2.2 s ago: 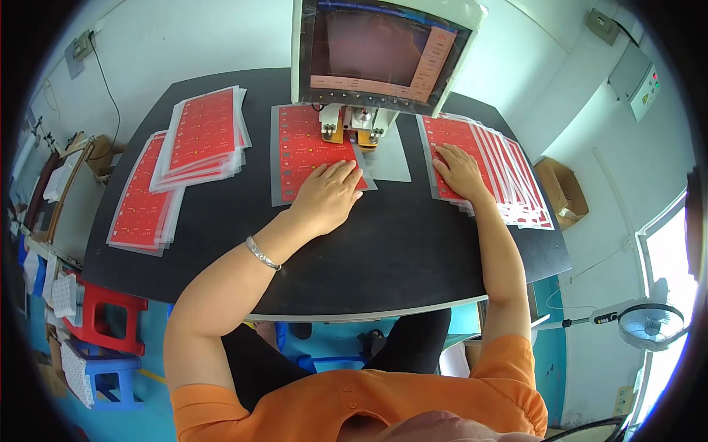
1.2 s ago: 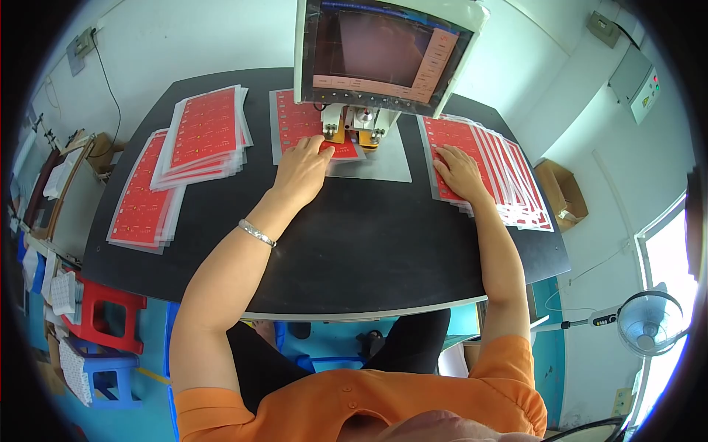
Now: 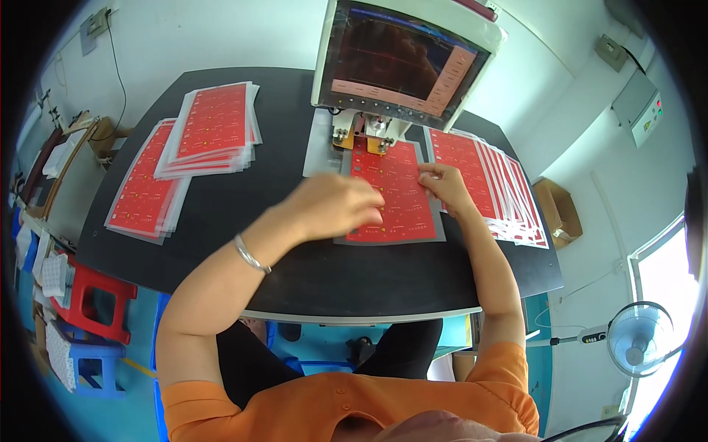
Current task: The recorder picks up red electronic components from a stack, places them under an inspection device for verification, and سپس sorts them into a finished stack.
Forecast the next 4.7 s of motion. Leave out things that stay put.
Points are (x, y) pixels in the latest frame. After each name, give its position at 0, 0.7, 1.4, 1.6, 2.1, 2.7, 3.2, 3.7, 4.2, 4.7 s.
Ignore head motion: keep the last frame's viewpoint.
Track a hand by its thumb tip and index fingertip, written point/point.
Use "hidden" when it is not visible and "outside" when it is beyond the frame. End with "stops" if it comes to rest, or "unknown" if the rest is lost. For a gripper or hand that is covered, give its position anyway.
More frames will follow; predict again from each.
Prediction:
red printed film sheet: (389, 192) (399, 194) (397, 187) (391, 175) (392, 170) (404, 159) (404, 159) (441, 165) stops
red printed film sheet: (214, 119) (213, 119) (253, 134) (269, 142) (278, 147) (277, 147) (277, 147) (326, 184) stops
left hand: (374, 216)/(375, 200) (244, 140)/(237, 127) (289, 154)/(294, 151) (313, 171)/(327, 156) (321, 182)/(341, 168) (314, 180)/(315, 174) (316, 178)/(319, 158) (353, 234)/(367, 210) stops
right hand: (419, 179)/(416, 169) (428, 180)/(424, 172) (427, 175)/(423, 168) (424, 164)/(423, 157) (427, 160)/(425, 156) (421, 166)/(422, 157) (421, 165)/(422, 157) (473, 177)/(476, 164) (437, 177)/(441, 162) (437, 177)/(441, 162)

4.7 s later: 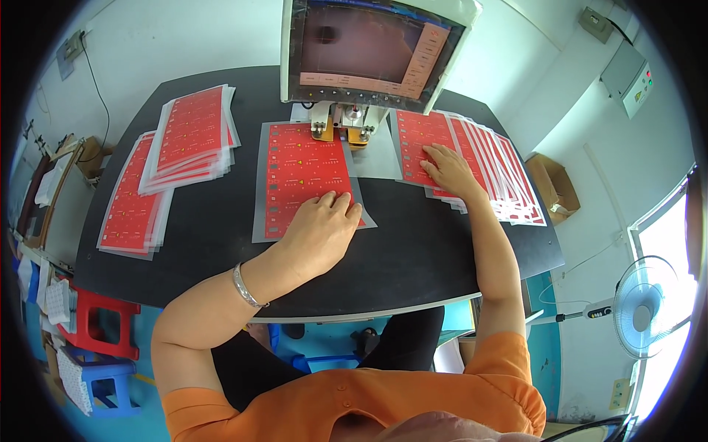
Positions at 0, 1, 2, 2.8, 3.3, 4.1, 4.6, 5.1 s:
red printed film sheet: (306, 178) (304, 150) (307, 136) (303, 126) (317, 139) (376, 189) (381, 186) (368, 162)
red printed film sheet: (193, 127) (193, 127) (193, 127) (193, 127) (193, 127) (192, 122) (195, 117) (215, 120)
left hand: (339, 226)/(350, 205) (331, 184)/(332, 163) (312, 173)/(319, 167) (299, 156)/(315, 144) (317, 177)/(330, 173) (223, 153)/(211, 129) (206, 132)/(201, 133) (241, 138)/(230, 137)
right hand: (424, 162)/(428, 146) (422, 161)/(425, 147) (421, 161)/(425, 147) (419, 159)/(422, 148) (395, 157)/(383, 157) (397, 164)/(396, 152) (407, 165)/(402, 158) (402, 152)/(401, 142)

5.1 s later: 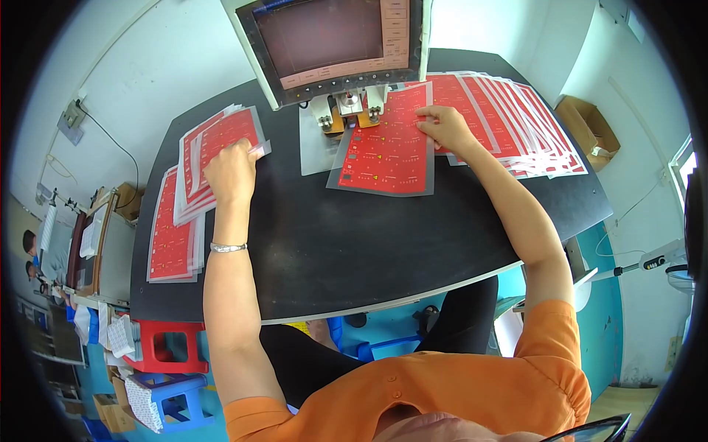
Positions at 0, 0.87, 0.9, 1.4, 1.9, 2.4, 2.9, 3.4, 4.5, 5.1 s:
red printed film sheet: (388, 141) (395, 131) (395, 130) (398, 122) (436, 114) (448, 116) (456, 116) (469, 117) (475, 117) (475, 117)
red printed film sheet: (227, 141) (265, 153) (272, 153) (285, 164) (315, 177) (327, 183) (333, 179) (331, 178) (321, 148) (317, 124)
left hand: (256, 151)/(245, 153) (309, 152)/(305, 154) (325, 163)/(319, 165) (336, 181)/(336, 165) (367, 210)/(371, 184) (383, 217)/(387, 192) (382, 216)/(391, 190) (380, 217)/(389, 191) (366, 174)/(361, 152) (323, 154)/(333, 141)
right hand: (419, 124)/(417, 114) (416, 131)/(413, 123) (419, 129)/(417, 120) (419, 124)/(419, 115) (463, 117)/(454, 104) (425, 119)/(429, 101) (426, 124)/(428, 108) (437, 125)/(437, 108) unknown

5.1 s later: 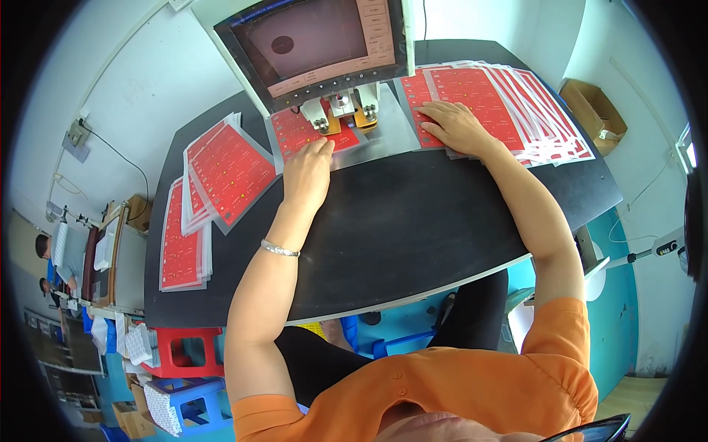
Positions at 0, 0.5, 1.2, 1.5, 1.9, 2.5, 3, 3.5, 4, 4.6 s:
red printed film sheet: (313, 127) (313, 125) (405, 155) (408, 159) (409, 159) (399, 146) (386, 135) (386, 134) (394, 117) (395, 117)
red printed film sheet: (231, 171) (231, 171) (231, 171) (230, 168) (228, 167) (225, 165) (222, 163) (262, 165) (277, 167) (280, 170)
left hand: (323, 155)/(332, 141) (318, 157)/(327, 138) (399, 217)/(401, 192) (259, 202)/(270, 162) (243, 202)/(253, 163) (250, 181)/(241, 156) (255, 159)/(249, 156) (306, 174)/(298, 156) (324, 182)/(318, 164) (338, 187)/(328, 164)
right hand: (425, 123)/(422, 107) (427, 124)/(424, 109) (412, 131)/(412, 122) (421, 132)/(419, 121) (423, 132)/(422, 122) (425, 125)/(420, 117) (416, 118)/(415, 108) (411, 124)/(408, 118) (416, 116)/(416, 104) (417, 114)/(419, 97)

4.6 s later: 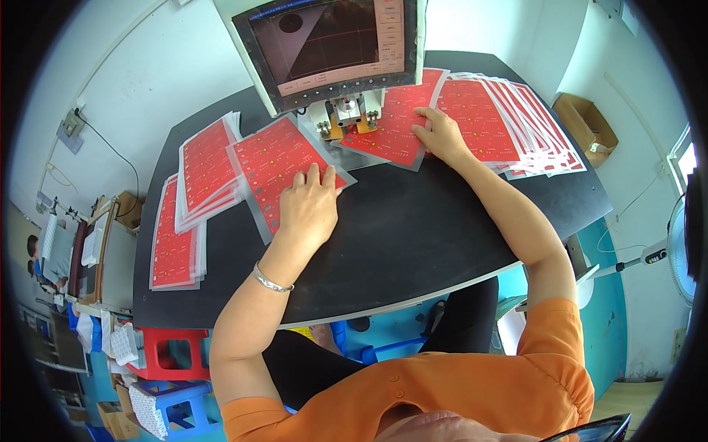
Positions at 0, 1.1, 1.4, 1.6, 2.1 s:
red printed film sheet: (395, 125) (466, 118) stops
red printed film sheet: (285, 170) (326, 169) (321, 156) (320, 156) (320, 143)
left hand: (336, 191)/(328, 169) (365, 197)/(367, 173) (368, 178)/(359, 155) (367, 179)/(359, 155) (320, 180)/(335, 169)
right hand: (416, 123)/(419, 107) (425, 136)/(422, 117) stops

